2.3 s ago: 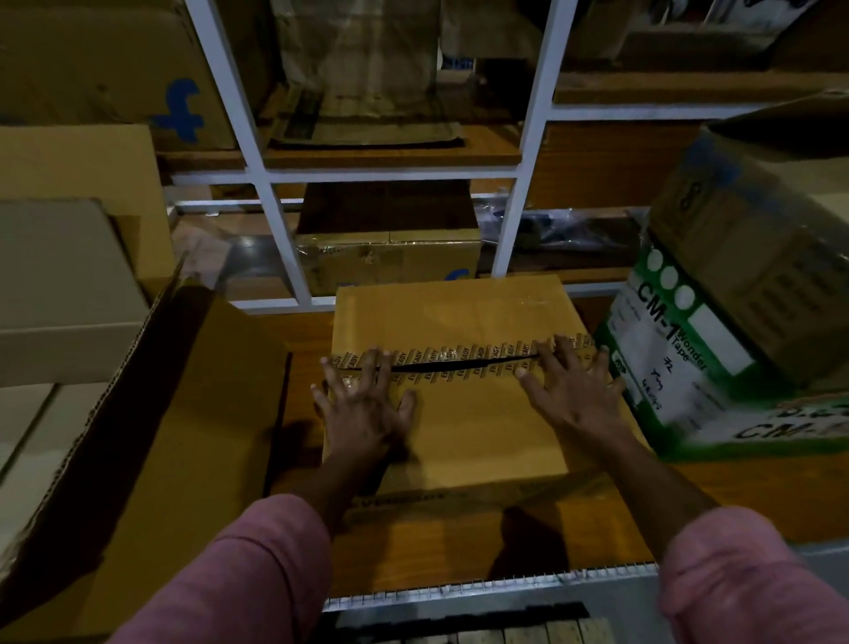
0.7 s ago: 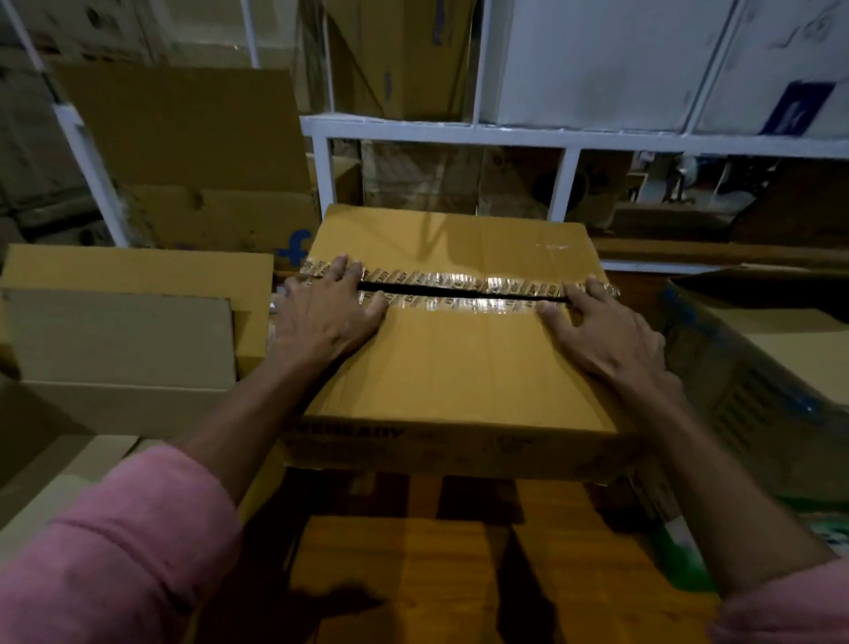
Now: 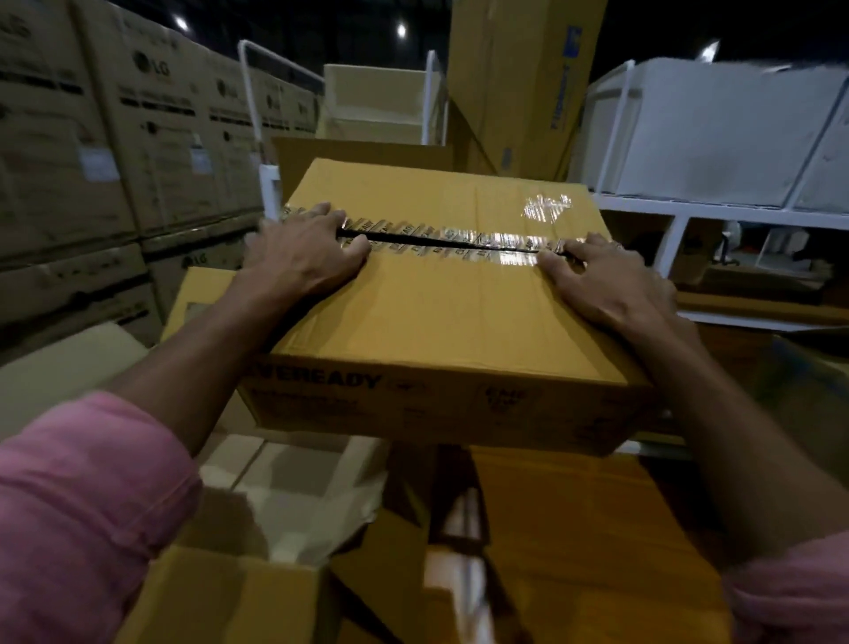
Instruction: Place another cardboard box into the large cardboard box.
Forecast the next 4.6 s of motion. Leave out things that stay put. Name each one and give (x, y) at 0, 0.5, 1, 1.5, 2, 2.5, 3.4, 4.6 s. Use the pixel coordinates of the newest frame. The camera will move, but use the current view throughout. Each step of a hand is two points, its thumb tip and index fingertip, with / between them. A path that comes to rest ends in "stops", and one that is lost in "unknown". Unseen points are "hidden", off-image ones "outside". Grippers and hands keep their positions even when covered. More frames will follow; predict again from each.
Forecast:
yellow-brown Eveready cardboard box: (444, 303) (215, 332) (211, 337) (200, 394) (197, 421) (195, 425) (205, 462) (154, 467)
left hand: (368, 236)/(343, 210) (104, 260)/(108, 241) (121, 259)/(122, 245) (140, 336)/(146, 318) (129, 419)/(157, 364) (118, 431)/(157, 371) (135, 466)/(156, 446) (109, 498)/(157, 442)
right hand: (541, 249)/(565, 235) (301, 270)/(343, 261) (288, 275)/(325, 271) (255, 349)/(299, 350) (249, 405)/(295, 389) (245, 407)/(294, 393) (241, 464)/(277, 474) (139, 520)/(148, 503)

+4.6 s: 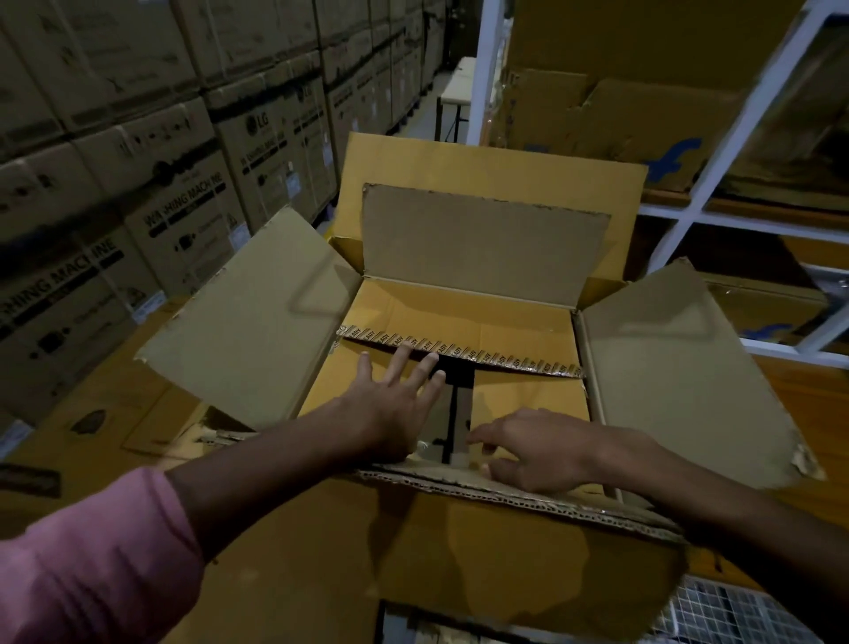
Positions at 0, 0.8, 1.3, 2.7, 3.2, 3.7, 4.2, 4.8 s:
yellow-brown Eveready cardboard box: (458, 396) (471, 388) (477, 394) (476, 381) (481, 386) (481, 382) (488, 374) (502, 379)
left hand: (416, 427)/(440, 365) (441, 398)/(434, 377) (467, 373)/(450, 371) (488, 345)/(470, 328) (497, 369)/(491, 373) (505, 347)/(497, 357) (603, 320)/(594, 297) (568, 289)/(536, 241)
right hand: (486, 460)/(462, 434) (485, 414)/(469, 390) (502, 350)/(498, 301) (520, 288)/(522, 263) (524, 294)/(529, 282) (526, 296)/(531, 279) (569, 259)/(589, 266) (637, 306)/(631, 299)

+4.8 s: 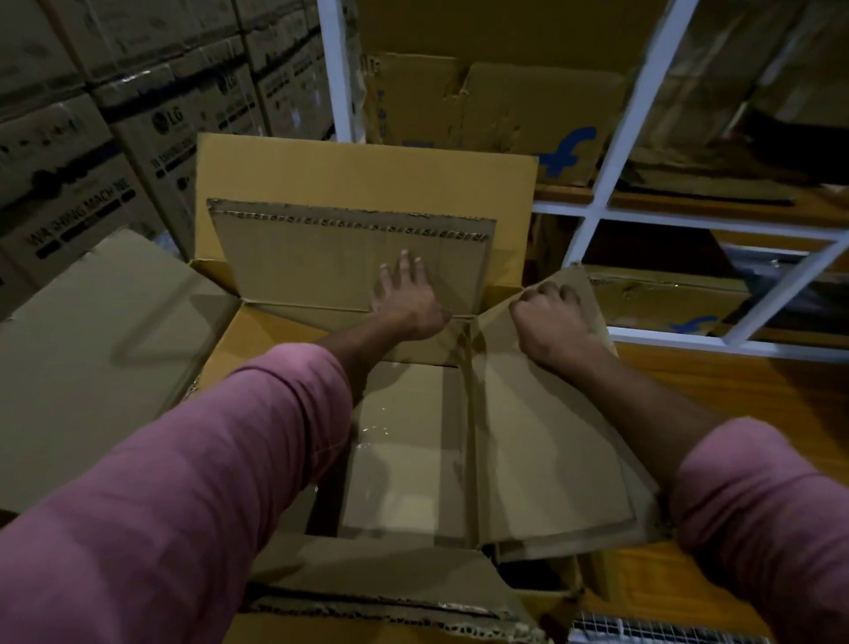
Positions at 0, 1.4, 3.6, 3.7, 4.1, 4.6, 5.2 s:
yellow-brown Eveready cardboard box: (385, 418) (354, 424) (268, 406) (262, 412) (261, 423) (275, 453) (293, 449)
left hand: (452, 311)/(417, 256) (372, 285)/(371, 243) unknown
right hand: (531, 323)/(528, 315) (406, 289)/(402, 264) (163, 431)/(170, 411) (167, 448)/(180, 431) (211, 506)/(213, 493) (221, 551)/(251, 510) (266, 502)/(277, 479)

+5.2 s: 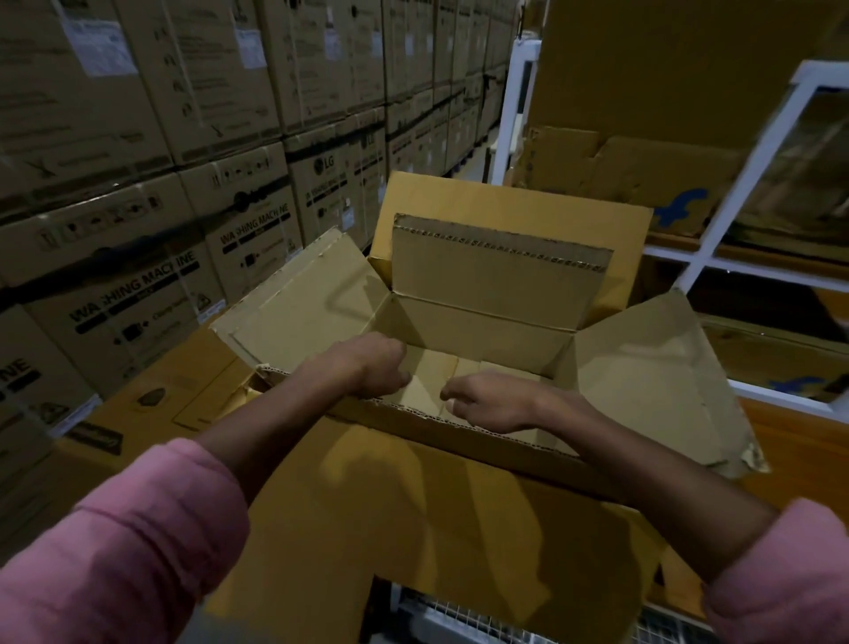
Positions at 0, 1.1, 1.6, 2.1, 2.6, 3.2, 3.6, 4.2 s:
yellow-brown Eveready cardboard box: (464, 372) (471, 387) (491, 386) stops
left hand: (409, 373)/(394, 362) (465, 358)/(450, 348) (473, 352)/(457, 353) (509, 329)/(493, 319) (513, 336)/(496, 325) (503, 339)/(490, 323) (504, 337)/(491, 321) (498, 339)/(484, 324)
right hand: (448, 398)/(445, 394) (509, 392)/(505, 385) (522, 364)/(506, 332) (540, 302)/(534, 272) (542, 296)/(540, 271) (543, 297)/(542, 272) (541, 298)/(540, 282) (541, 302)/(540, 283)

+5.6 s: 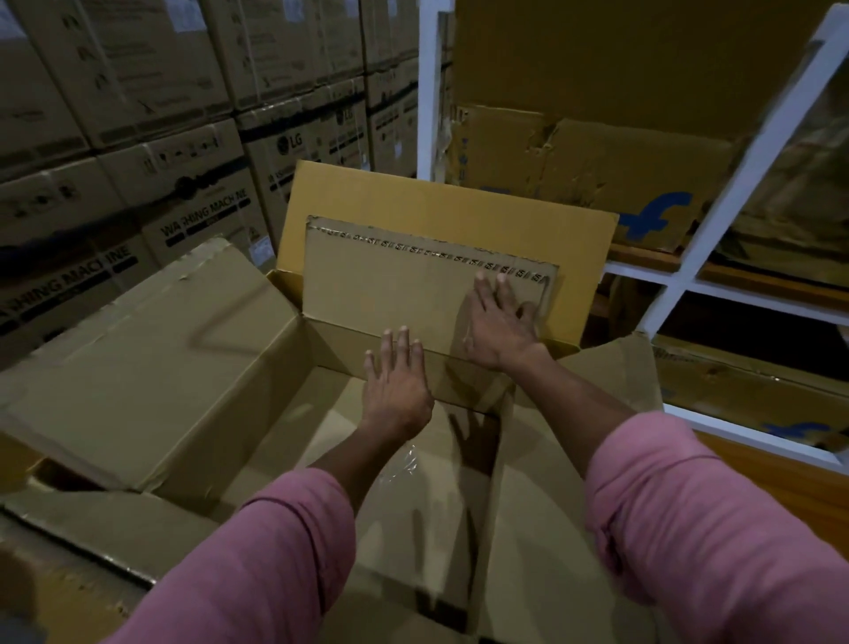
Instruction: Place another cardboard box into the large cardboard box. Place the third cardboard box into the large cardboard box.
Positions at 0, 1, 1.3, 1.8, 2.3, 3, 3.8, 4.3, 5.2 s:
yellow-brown Eveready cardboard box: (371, 438) (386, 443) (393, 446) (384, 450) (390, 446) (394, 431) (385, 378) (385, 378) hidden
left hand: (425, 385)/(414, 336) (451, 350)/(440, 310) (460, 357)/(447, 312) (438, 383)/(426, 339) (448, 362)/(435, 328) (492, 318)/(476, 284) outside outside outside
right hand: (467, 338)/(476, 287) (466, 328)/(477, 277) (475, 325)/(483, 275) (472, 320)/(481, 283) (473, 334)/(480, 309) (504, 306)/(517, 267) outside outside unknown

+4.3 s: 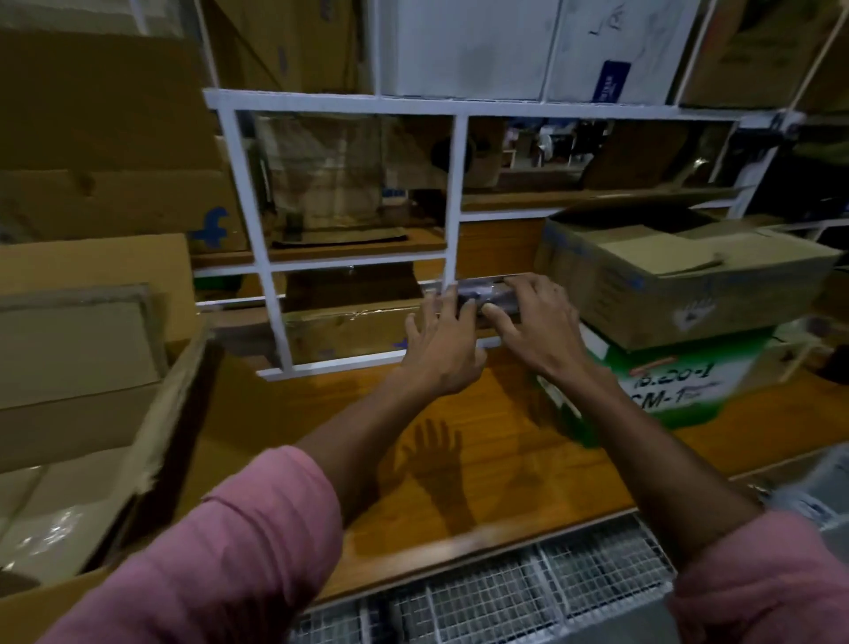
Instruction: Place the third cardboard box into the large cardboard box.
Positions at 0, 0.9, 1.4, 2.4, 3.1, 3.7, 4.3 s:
tan lithium-ion battery cardboard box: (683, 272) (683, 272) (667, 296) (643, 306) (626, 310) (617, 306) (523, 253)
left hand: (485, 346)/(475, 297) (644, 278)/(621, 242) (644, 235)/(616, 192) (605, 248)/(587, 238) (611, 239)/(587, 225) (613, 237)/(583, 226) (527, 185)/(496, 166)
right hand: (488, 303)/(504, 282) (657, 248)/(661, 234) (671, 212)/(674, 196) (613, 231)/(607, 239) (703, 239)/(718, 235) (716, 241)/(725, 234) (646, 190)/(655, 176)

